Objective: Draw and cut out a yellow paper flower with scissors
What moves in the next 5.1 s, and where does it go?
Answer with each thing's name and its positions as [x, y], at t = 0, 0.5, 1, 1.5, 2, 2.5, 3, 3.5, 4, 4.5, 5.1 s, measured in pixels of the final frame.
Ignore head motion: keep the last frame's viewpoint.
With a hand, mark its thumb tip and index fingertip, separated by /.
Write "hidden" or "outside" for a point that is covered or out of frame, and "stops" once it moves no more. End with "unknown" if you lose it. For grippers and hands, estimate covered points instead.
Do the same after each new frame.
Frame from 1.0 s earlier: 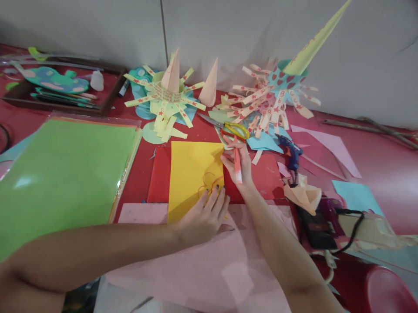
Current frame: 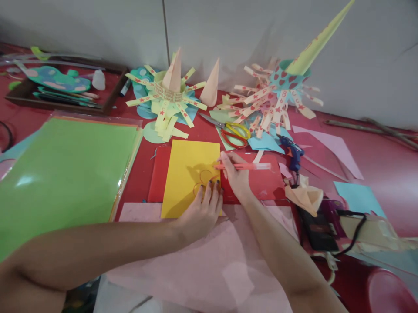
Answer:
red marker pen: [242, 166] [233, 167] [232, 168] [233, 168] [232, 168] [235, 167] [234, 167] [236, 165] stops
right hand: [222, 153]/[220, 163] [212, 160]/[220, 171] [212, 161]/[219, 171] [216, 161]/[225, 171] [214, 161]/[222, 171] [217, 162]/[226, 171] [216, 160]/[225, 170] [219, 161]/[227, 169] [220, 162]/[230, 170] stops

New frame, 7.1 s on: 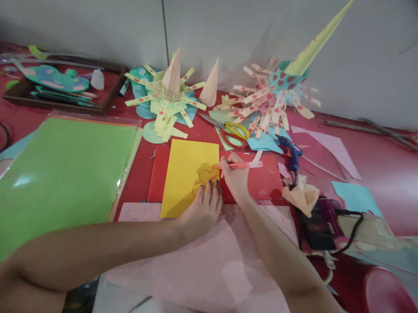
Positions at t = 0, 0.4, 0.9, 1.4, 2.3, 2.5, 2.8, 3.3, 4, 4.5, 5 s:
red marker pen: [239, 165] [242, 166] [241, 166] [246, 165] [248, 162] [250, 161] [244, 160] [237, 160] [233, 162] stops
right hand: [223, 158]/[231, 169] [226, 158]/[233, 168] [228, 161]/[234, 168] [231, 158]/[238, 168] [234, 153]/[239, 165] [237, 147]/[236, 159] [231, 147]/[233, 159] [224, 150]/[231, 163] [219, 155]/[227, 166] stops

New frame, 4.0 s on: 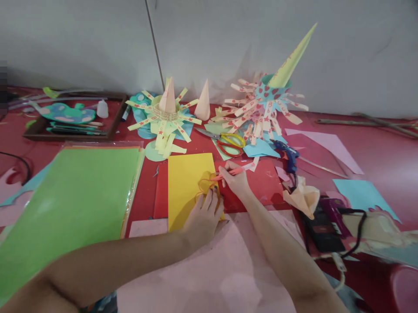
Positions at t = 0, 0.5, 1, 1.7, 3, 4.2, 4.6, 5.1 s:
red marker pen: [233, 172] [232, 172] [231, 171] [233, 170] [236, 172] [234, 174] [238, 174] [242, 172]
right hand: [219, 166]/[228, 176] [218, 165]/[226, 176] [217, 164]/[227, 176] [219, 162]/[228, 175] [224, 162]/[230, 175] [221, 164]/[228, 177] [225, 164]/[231, 176] [230, 160]/[235, 173]

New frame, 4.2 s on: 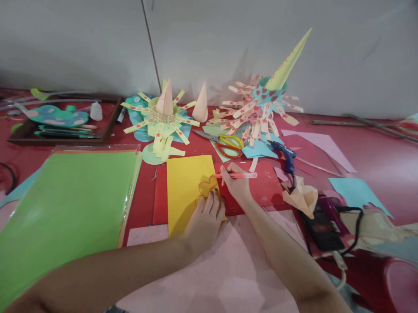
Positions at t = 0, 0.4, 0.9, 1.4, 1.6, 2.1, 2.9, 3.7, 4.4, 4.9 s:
yellow paper sheet: [193, 193] [193, 193] [193, 194] [194, 194] [195, 204] [195, 204] [195, 204] [195, 204] [195, 204] [197, 213]
red marker pen: [234, 176] [239, 176] [243, 174] [243, 175] [241, 186] [303, 180] [271, 259] [163, 173] [182, 161] [182, 161]
scissors with red and yellow handles: [223, 142] [223, 142] [223, 142] [223, 142] [223, 142] [223, 142] [223, 142] [223, 142] [217, 140] [241, 181]
left hand: [226, 218]/[221, 199] [226, 218]/[221, 199] [226, 218]/[222, 199] [231, 221]/[225, 221] [228, 188]/[222, 195] [229, 225]/[220, 236] [211, 217]/[208, 225] [175, 172]/[160, 156] [173, 175]/[175, 160] [179, 180]/[183, 168]
right hand: [221, 167]/[228, 179] [225, 166]/[232, 178] [230, 162]/[236, 175] [234, 161]/[230, 162] [226, 165]/[228, 170] [267, 150]/[252, 161] [221, 186]/[231, 205] [238, 152]/[232, 151] [223, 149]/[226, 139] [229, 180]/[239, 184]

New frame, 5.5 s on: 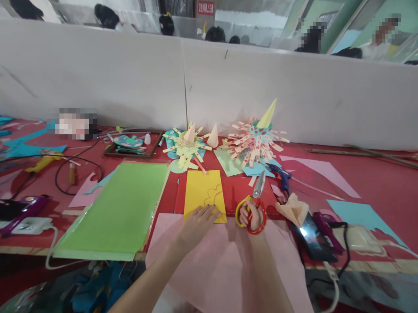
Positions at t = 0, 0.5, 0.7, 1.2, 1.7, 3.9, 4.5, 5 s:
yellow paper sheet: [204, 196] [201, 197] [208, 200] [210, 175] [206, 171] [213, 118] [215, 122] [219, 126]
scissors with red and yellow handles: [253, 205] [249, 198] [247, 195] [252, 181] [249, 176] [221, 172] [225, 171] [226, 172]
left hand: [203, 220]/[217, 213] [196, 212]/[204, 215] [191, 214]/[199, 220] [206, 197]/[209, 193] [194, 192]/[194, 192] [206, 144]/[206, 146] [214, 148]/[215, 149] [217, 151]/[218, 150]

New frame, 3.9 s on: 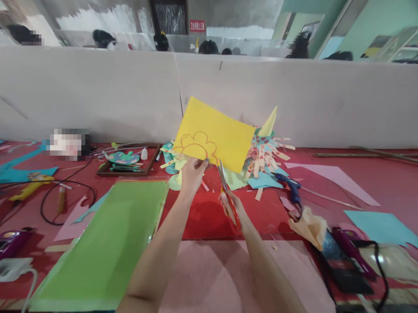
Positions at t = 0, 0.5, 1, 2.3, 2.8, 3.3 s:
yellow paper sheet: [214, 135] [215, 139] [220, 142] stops
left hand: [207, 160]/[208, 161] [217, 163]/[217, 164] [220, 166]/[221, 165] [219, 167]/[221, 166] [219, 167]/[222, 166] [216, 166]/[217, 167]

